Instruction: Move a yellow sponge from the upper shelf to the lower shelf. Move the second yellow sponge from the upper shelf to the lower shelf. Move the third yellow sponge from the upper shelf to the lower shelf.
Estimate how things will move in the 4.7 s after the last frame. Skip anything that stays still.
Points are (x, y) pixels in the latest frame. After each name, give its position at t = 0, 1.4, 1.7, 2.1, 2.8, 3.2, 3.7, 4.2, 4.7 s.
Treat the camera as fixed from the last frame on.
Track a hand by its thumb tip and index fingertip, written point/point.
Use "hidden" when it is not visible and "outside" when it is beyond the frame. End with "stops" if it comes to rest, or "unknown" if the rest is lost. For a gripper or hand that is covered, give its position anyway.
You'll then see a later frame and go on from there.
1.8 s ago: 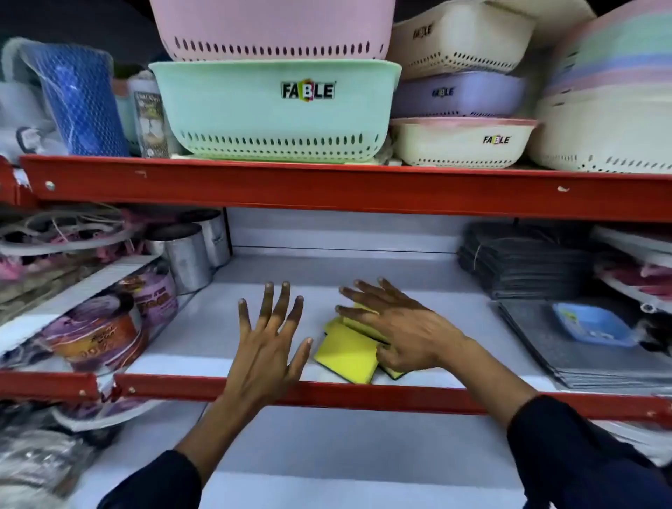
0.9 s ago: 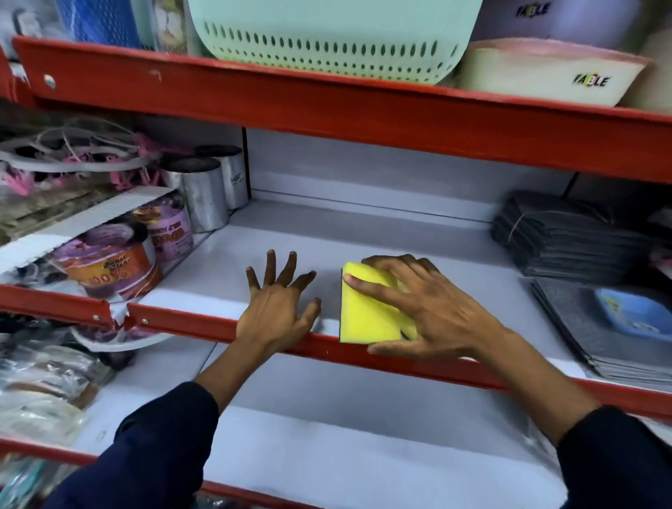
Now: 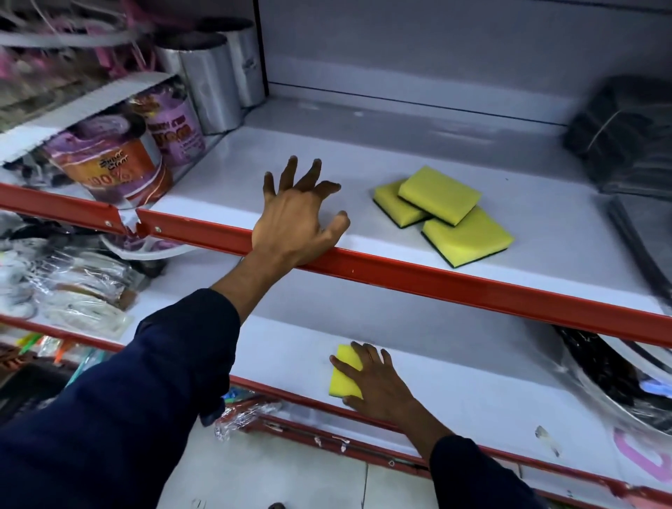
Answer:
yellow sponge: (439, 194) (428, 187) (451, 199) (443, 303) (402, 377) (401, 386) stops
yellow sponge: (468, 237) (468, 237) (468, 237) (468, 237) (468, 237) (468, 237) (450, 227) (485, 235) (466, 374)
right hand: (345, 406)/(336, 359) (416, 201)/(414, 158) (421, 209)/(449, 154) (410, 304)/(439, 264) (382, 372)/(405, 350) (398, 343)/(398, 312) (423, 227)/(460, 184) (446, 264)/(465, 188) (455, 410)/(432, 354)

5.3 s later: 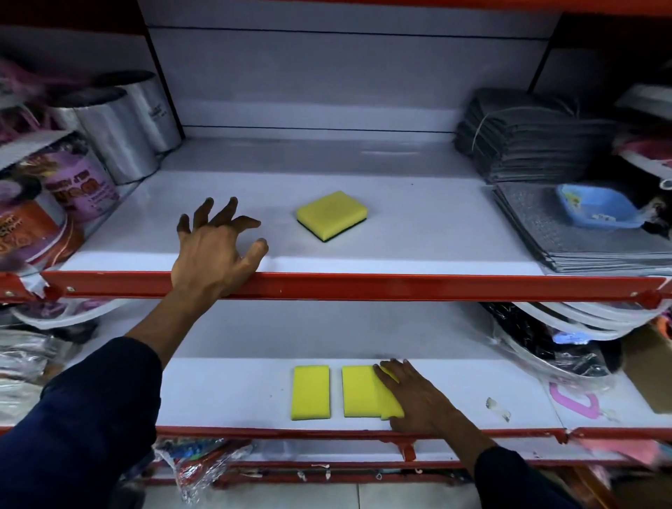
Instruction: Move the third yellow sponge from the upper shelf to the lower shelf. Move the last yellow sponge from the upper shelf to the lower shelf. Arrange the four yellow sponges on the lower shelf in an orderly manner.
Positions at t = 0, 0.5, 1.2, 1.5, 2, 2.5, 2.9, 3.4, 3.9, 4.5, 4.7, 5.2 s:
yellow sponge: (332, 215) (332, 215) (321, 212) (329, 212) (433, 286) (436, 384) (434, 390) (430, 393) (427, 403) (425, 403) (422, 404) (419, 403)
left hand: (261, 239)/(257, 224) (260, 242)/(257, 224) (259, 238)/(255, 210) (258, 236)/(253, 208) (299, 260)/(296, 228) (354, 303)/(344, 251) (390, 365)/(382, 315) (395, 400)/(392, 372) (393, 415)/(394, 385) (365, 403)/(372, 370) (351, 415)/(358, 380) (359, 423)/(357, 388)
right hand: (392, 428)/(382, 370) (352, 354)/(349, 307) (303, 225)/(323, 182) (318, 236)/(330, 177) (427, 329)/(407, 260) (436, 416)/(422, 357) (439, 415)/(430, 358) (431, 405)/(424, 375) (427, 417)/(422, 387) (417, 411)/(413, 382) (409, 417)/(403, 387) (407, 420)/(400, 390)

